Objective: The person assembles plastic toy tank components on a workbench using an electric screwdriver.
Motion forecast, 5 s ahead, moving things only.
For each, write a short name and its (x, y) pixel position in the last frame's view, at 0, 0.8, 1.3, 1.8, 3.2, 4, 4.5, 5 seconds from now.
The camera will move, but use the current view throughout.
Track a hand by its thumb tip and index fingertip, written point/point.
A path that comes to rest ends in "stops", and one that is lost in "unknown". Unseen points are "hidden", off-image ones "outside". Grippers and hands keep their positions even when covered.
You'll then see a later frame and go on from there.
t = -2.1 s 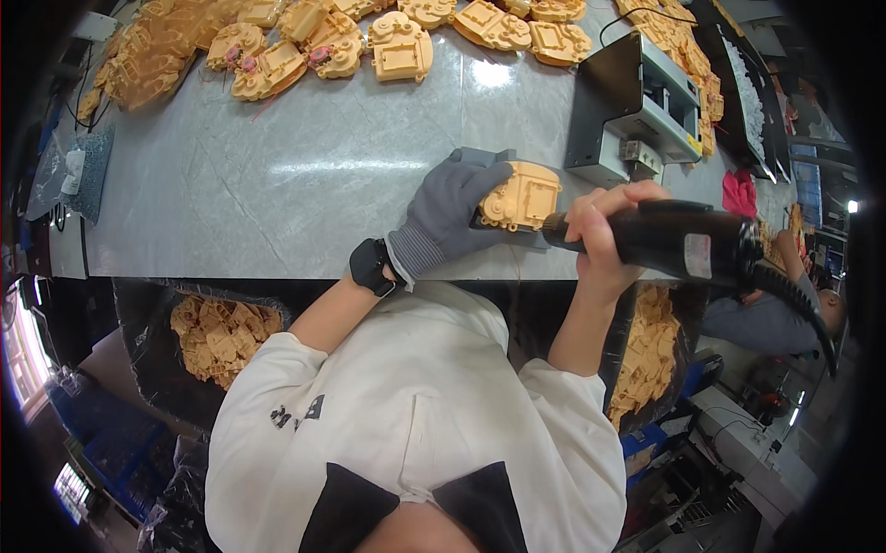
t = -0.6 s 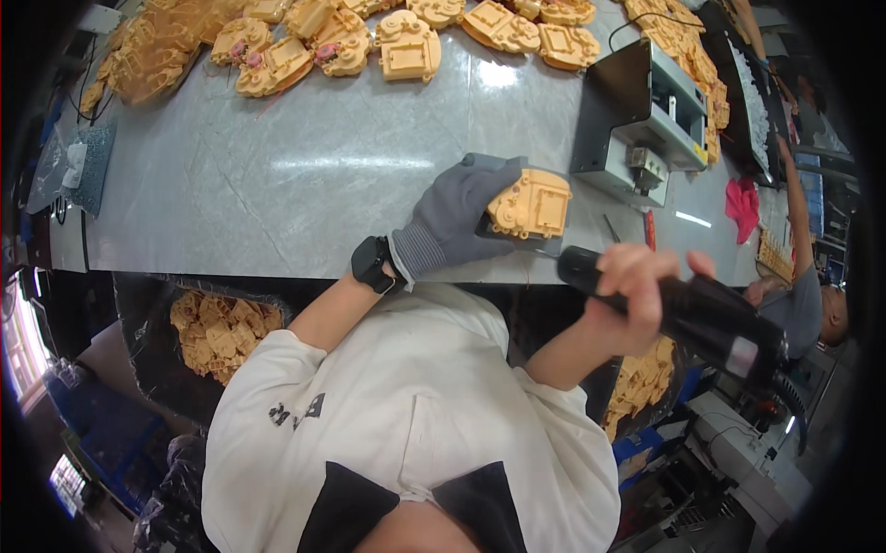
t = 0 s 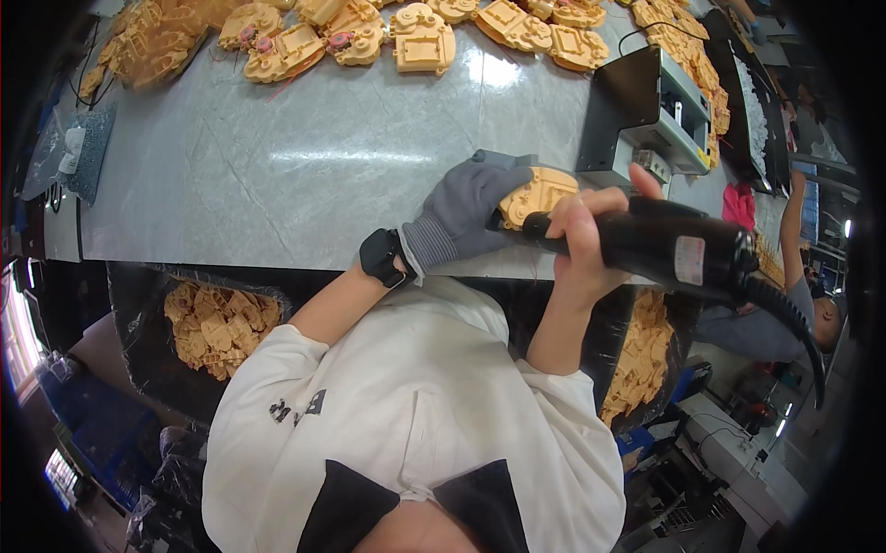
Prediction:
black electric screwdriver: (644, 242) (642, 235) (760, 284) (730, 195) (655, 140) (686, 212) (676, 352) (654, 306)
tan plastic toy housing: (537, 198) (541, 197) (539, 202) (534, 199) (537, 201) (538, 197) (560, 185) (214, 373)
gray assembly jig: (516, 202) (519, 200) (529, 210) (526, 206) (522, 203) (529, 205) (546, 217) (546, 217)
left hand: (513, 237)/(529, 173) (523, 235)/(531, 172) (510, 235)/(527, 174) (510, 235)/(521, 172) (524, 230)/(532, 164) (527, 230)/(525, 152) (548, 203)/(546, 139) (209, 370)/(191, 364)
right hand: (575, 206)/(628, 174) (565, 206)/(615, 177) (749, 232)/(782, 225) (708, 163)/(733, 162) (586, 118)/(624, 100) (646, 174)/(685, 152) (683, 341)/(706, 321) (670, 315)/(679, 278)

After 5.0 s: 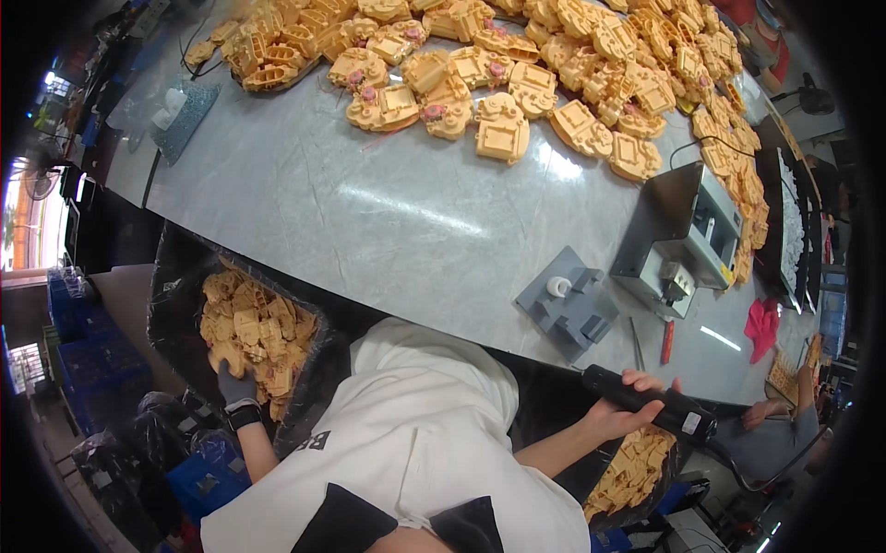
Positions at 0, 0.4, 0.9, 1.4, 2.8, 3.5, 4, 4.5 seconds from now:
black electric screwdriver: (651, 402) (660, 433) (651, 366) (647, 392) (693, 371) (681, 313) stops
tan plastic toy housing: (501, 130) (502, 113) (487, 192) (551, 261) (556, 271) stops
gray assembly jig: (569, 303) (569, 303) (569, 303) (559, 278) stops
left hand: (228, 355)/(214, 343) (504, 155)/(538, 114) (509, 236)/(519, 173) (558, 285)/(569, 224) (532, 303)/(556, 238) (532, 305)/(559, 247) unknown
right hand: (663, 412)/(680, 380) (662, 415)/(693, 401) (648, 342)/(675, 339) (646, 370)/(671, 364) (680, 345)/(719, 320) (665, 296)/(691, 262) stops

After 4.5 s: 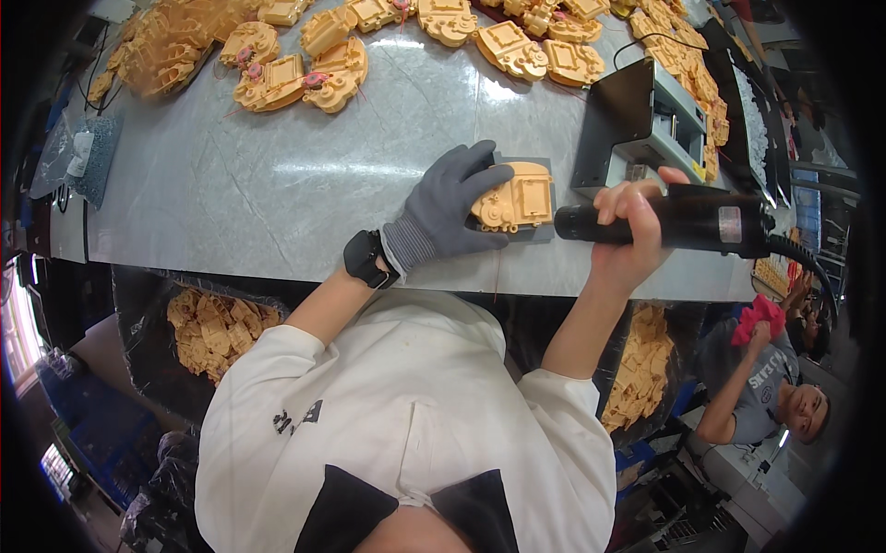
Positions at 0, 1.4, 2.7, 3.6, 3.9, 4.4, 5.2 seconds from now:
black electric screwdriver: (664, 223) (680, 279) (702, 238) (721, 219) (645, 281) (620, 247) (608, 233)
right hand: (638, 201)/(664, 161) (633, 231)/(687, 208) (688, 207)/(711, 201) (700, 187)/(723, 181) (592, 242)/(656, 203) (557, 211)/(609, 168) (521, 219)/(562, 169)

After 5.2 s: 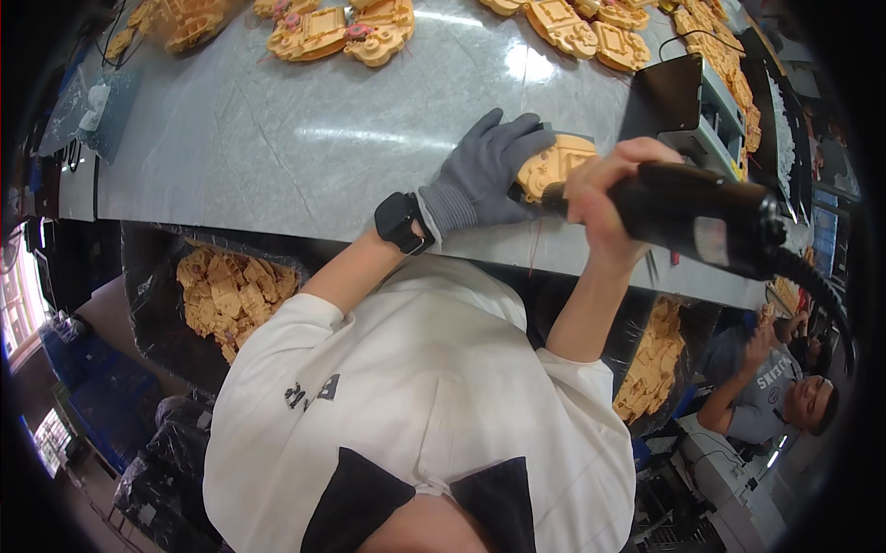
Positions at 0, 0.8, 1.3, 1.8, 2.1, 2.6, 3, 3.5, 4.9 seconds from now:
black electric screwdriver: (664, 213) (663, 218) (768, 228) (766, 246) (754, 214) (703, 142) (684, 116) (638, 104) (693, 299)
tan plastic toy housing: (555, 167) (558, 169) (554, 174) (555, 171) (555, 171) (556, 172) (555, 175) (537, 172) (249, 330)
gray assembly jig: (551, 179) (551, 179) (551, 179) (551, 179) (551, 179) (550, 180) (548, 180) (522, 187) (554, 175)
left hand: (538, 212)/(549, 133) (541, 209)/(552, 138) (525, 213)/(546, 137) (529, 209)/(549, 132) (528, 210)/(548, 131) (540, 209)/(541, 131) (540, 209)/(541, 139) (543, 210)/(546, 140) (244, 315)/(230, 312)
right hand: (579, 189)/(624, 143) (558, 196)/(601, 175) (756, 191)/(780, 193) (758, 210)/(779, 211) (741, 183)/(765, 185) (646, 106)/(690, 74) (614, 86)/(647, 65) (564, 99)/(590, 84) (709, 301)/(722, 279)

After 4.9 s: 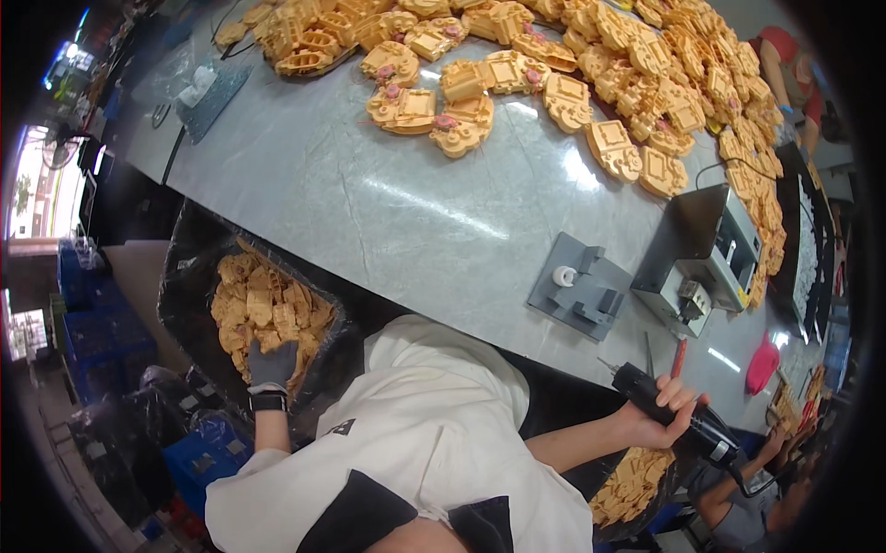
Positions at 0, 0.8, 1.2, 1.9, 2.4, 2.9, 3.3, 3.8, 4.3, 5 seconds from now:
black electric screwdriver: (676, 412) (665, 399) (672, 365) (684, 385) (677, 394) (676, 392) (676, 390) (698, 401) (756, 361) (743, 349)
tan plastic toy housing: (462, 124) (540, 227) (564, 333) (556, 354) (601, 276) (615, 268) (599, 265) (590, 268) (575, 265) (581, 269)
gray assembly jig: (579, 285) (579, 285) (586, 282) (602, 285) (602, 285) (602, 285) (602, 285) (580, 284) (574, 278) (583, 265)
left hand: (273, 328)/(260, 321) (534, 243)/(536, 196) (565, 280)/(572, 256) (533, 369)/(562, 340) (583, 299)/(619, 258) (594, 283)/(635, 249) (578, 289)/(619, 243) (598, 292)/(614, 243) (546, 290)/(581, 236) (543, 298)/(571, 237)
right hand: (690, 415)/(706, 396) (670, 377)/(691, 377) (667, 332)/(686, 335) (691, 361)/(708, 357) (684, 374)/(700, 369) unknown

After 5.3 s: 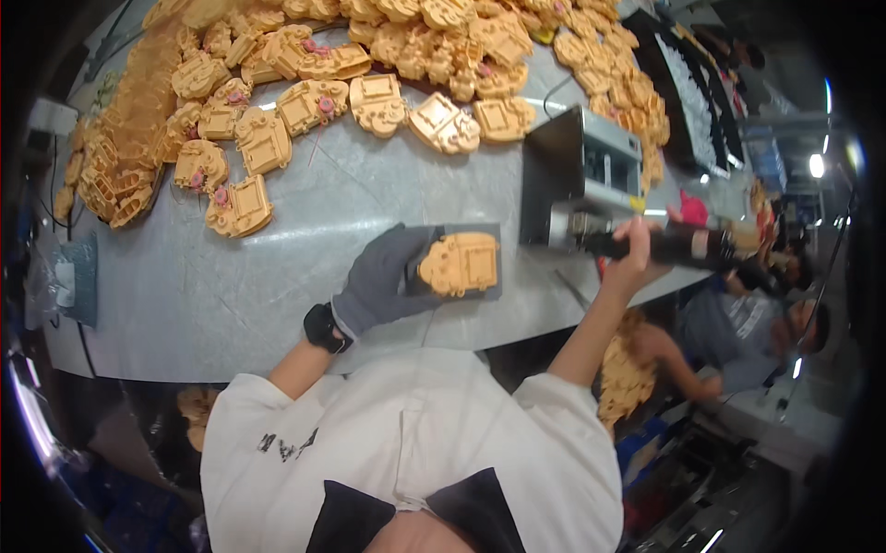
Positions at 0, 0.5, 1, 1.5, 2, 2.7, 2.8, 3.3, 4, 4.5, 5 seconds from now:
black electric screwdriver: (662, 246) (663, 241) (663, 246) (660, 265) (601, 291) (585, 275) (583, 276) (575, 285) (688, 276) (657, 277) (568, 285)
tan plastic toy housing: (460, 264) (453, 261) (462, 255) (463, 247) (467, 249) (470, 248) (471, 247) (471, 249) (467, 250) (467, 249) (474, 248)
left hand: (433, 296)/(426, 231) (432, 296)/(418, 227) (441, 288)/(446, 232) (444, 281)/(444, 223) (450, 284)/(450, 225) stops
right hand: (634, 215)/(660, 203) (639, 220)/(661, 205) (634, 227)/(655, 206) (636, 248)/(661, 224) (562, 283)/(607, 234) (546, 265)/(588, 226) (540, 264)/(584, 228) (528, 272)/(565, 246) (680, 254)/(701, 234) (639, 261)/(665, 239) (541, 290)/(581, 237)

